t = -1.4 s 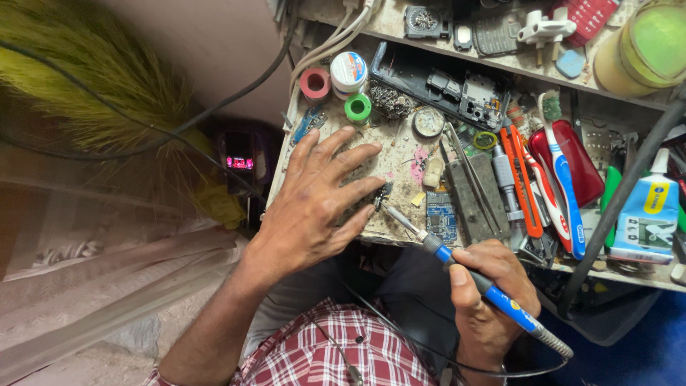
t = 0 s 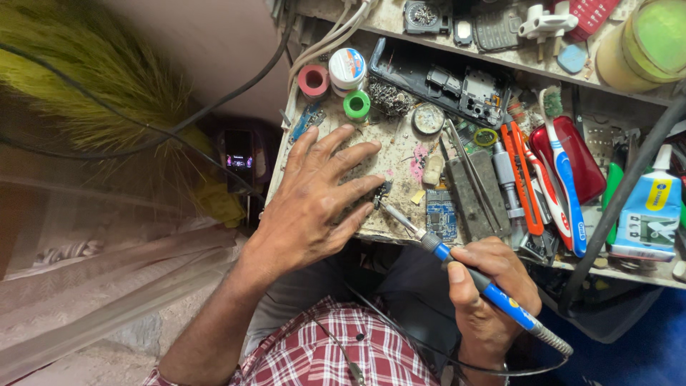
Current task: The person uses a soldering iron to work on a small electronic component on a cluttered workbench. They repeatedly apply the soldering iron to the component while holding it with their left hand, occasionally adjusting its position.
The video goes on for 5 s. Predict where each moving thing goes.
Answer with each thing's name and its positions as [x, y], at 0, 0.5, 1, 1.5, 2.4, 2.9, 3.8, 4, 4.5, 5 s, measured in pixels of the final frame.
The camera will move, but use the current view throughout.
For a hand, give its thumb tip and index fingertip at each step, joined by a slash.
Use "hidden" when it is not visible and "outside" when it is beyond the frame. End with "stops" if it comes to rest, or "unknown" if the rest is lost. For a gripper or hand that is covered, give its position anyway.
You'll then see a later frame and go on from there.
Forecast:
blue and grey soldering iron: [458, 264] [457, 265] [459, 265] [459, 264] [459, 265] [480, 276] [394, 250] [367, 222] [367, 223] [377, 225]
right hand: [451, 262]/[461, 251] [451, 262]/[461, 250] [455, 262]/[465, 249] [454, 262]/[464, 252] [453, 261]/[465, 249] [479, 279]/[487, 267] [415, 284]/[441, 288] [466, 282]/[483, 260] [405, 295]/[419, 279] [395, 280]/[417, 278]

